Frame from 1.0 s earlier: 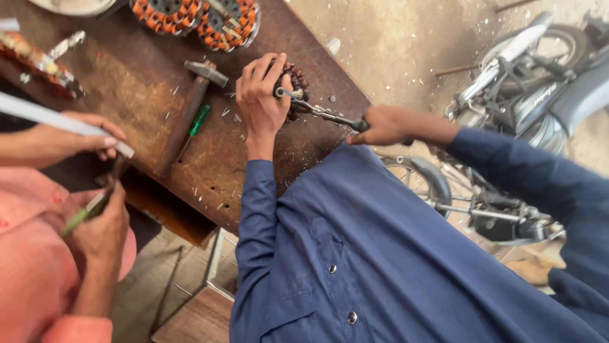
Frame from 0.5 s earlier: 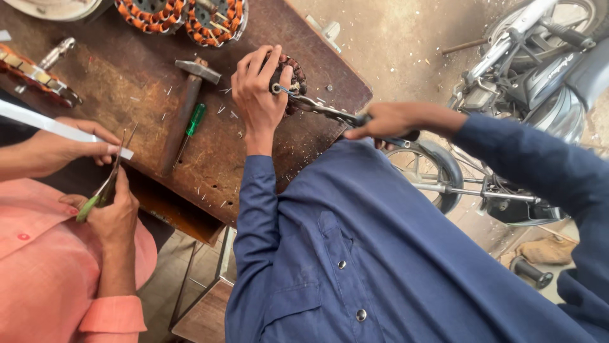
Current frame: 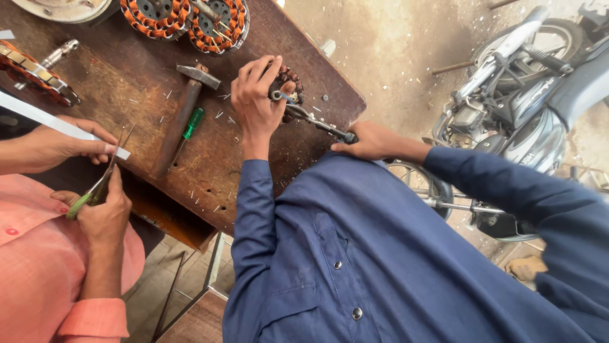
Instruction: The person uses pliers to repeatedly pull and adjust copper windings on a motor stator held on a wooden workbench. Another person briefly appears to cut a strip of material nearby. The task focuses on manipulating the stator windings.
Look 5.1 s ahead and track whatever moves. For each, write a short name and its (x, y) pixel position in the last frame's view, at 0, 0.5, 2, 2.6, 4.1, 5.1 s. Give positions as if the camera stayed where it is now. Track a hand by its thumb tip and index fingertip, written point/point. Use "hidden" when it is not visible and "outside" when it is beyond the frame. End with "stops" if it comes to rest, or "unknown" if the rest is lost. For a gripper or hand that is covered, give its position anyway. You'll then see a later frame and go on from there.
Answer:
metal cutting pliers with dark handles: (324, 126) (338, 128) (336, 118) (333, 120) (340, 117) (328, 118)
small stator with dark copper windings: (282, 91) (276, 93) (285, 87) (278, 89) (268, 91) (273, 90)
left hand: (306, 69)/(283, 43) (296, 62)/(276, 38) (308, 60)/(300, 43) (298, 58)/(294, 44) (277, 68)/(277, 33) (284, 69)/(287, 45)
right hand: (334, 149)/(354, 146) (344, 146)/(352, 138) (352, 149)/(352, 123) (346, 148)/(354, 144) (357, 144)/(359, 128) (352, 144)/(359, 145)

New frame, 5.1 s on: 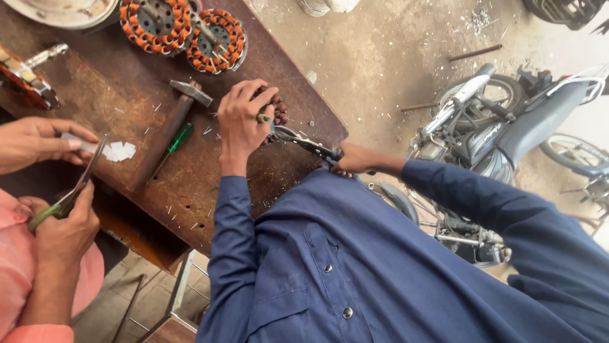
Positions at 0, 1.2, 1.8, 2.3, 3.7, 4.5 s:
left hand: (277, 97)/(282, 76) (276, 99)/(280, 81) (265, 101)/(275, 79) (275, 100)/(276, 74) (274, 106)/(271, 83) (273, 107)/(271, 81)
right hand: (332, 170)/(338, 172) (324, 166)/(338, 168) (330, 169)/(337, 164) (317, 172)/(328, 177) (323, 180)/(322, 170) (330, 175)/(341, 154)

